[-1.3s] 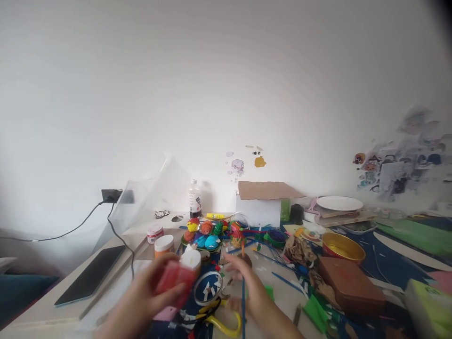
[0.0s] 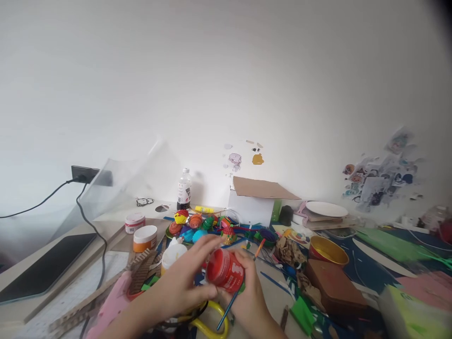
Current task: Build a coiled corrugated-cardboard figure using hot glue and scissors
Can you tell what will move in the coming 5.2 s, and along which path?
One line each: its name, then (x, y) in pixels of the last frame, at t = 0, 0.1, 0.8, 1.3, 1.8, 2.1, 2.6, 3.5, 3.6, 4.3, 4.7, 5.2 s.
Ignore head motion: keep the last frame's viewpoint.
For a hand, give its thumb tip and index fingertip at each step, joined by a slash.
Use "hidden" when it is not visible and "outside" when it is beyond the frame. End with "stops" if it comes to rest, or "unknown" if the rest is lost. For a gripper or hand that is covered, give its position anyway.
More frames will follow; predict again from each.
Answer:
red paint jar: (229, 271) (230, 272) (245, 263) (254, 255) (252, 255) (247, 255) (231, 260) (221, 262) (222, 262) (225, 266) stops
clear jar lid coated with red paint: (215, 266) (215, 266) (210, 261) (175, 251) (172, 254) (174, 253) stops
blue-handled paintbrush: (236, 294) (236, 294) (254, 290) (263, 284) (260, 283) (257, 285) (247, 276) (262, 267) (263, 269) (262, 267) (260, 264) (256, 257)
left hand: (219, 276)/(225, 244) (222, 287)/(230, 254) (206, 253)/(214, 245) (176, 251)/(165, 228) (178, 263)/(171, 233) (178, 259)/(171, 231) (239, 279)/(229, 248) (217, 272)/(214, 246) (219, 273)/(216, 246) (217, 275)/(220, 248) (217, 275)/(219, 248) (221, 277)/(220, 250)
right hand: (222, 284)/(234, 255) (222, 283)/(235, 254) (232, 284)/(250, 250) (247, 268)/(259, 246) (247, 265)/(257, 246) (240, 269)/(250, 246) (229, 273)/(237, 242) (254, 261)/(252, 270) (252, 263)/(249, 272) (247, 261)/(246, 273) (249, 258)/(247, 269) (255, 249)/(254, 259)

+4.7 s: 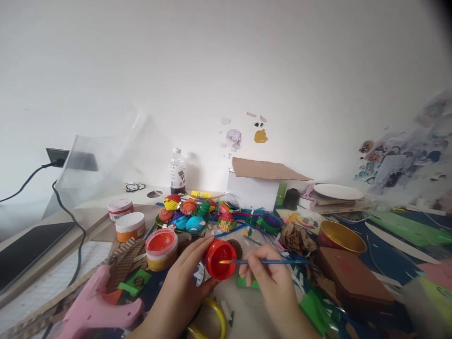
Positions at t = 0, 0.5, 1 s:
red paint jar: (221, 260) (221, 260) (210, 254)
blue-handled paintbrush: (264, 262) (258, 252) (267, 245)
right hand: (249, 254)/(247, 267) (258, 243)/(256, 254) (272, 235)/(270, 246)

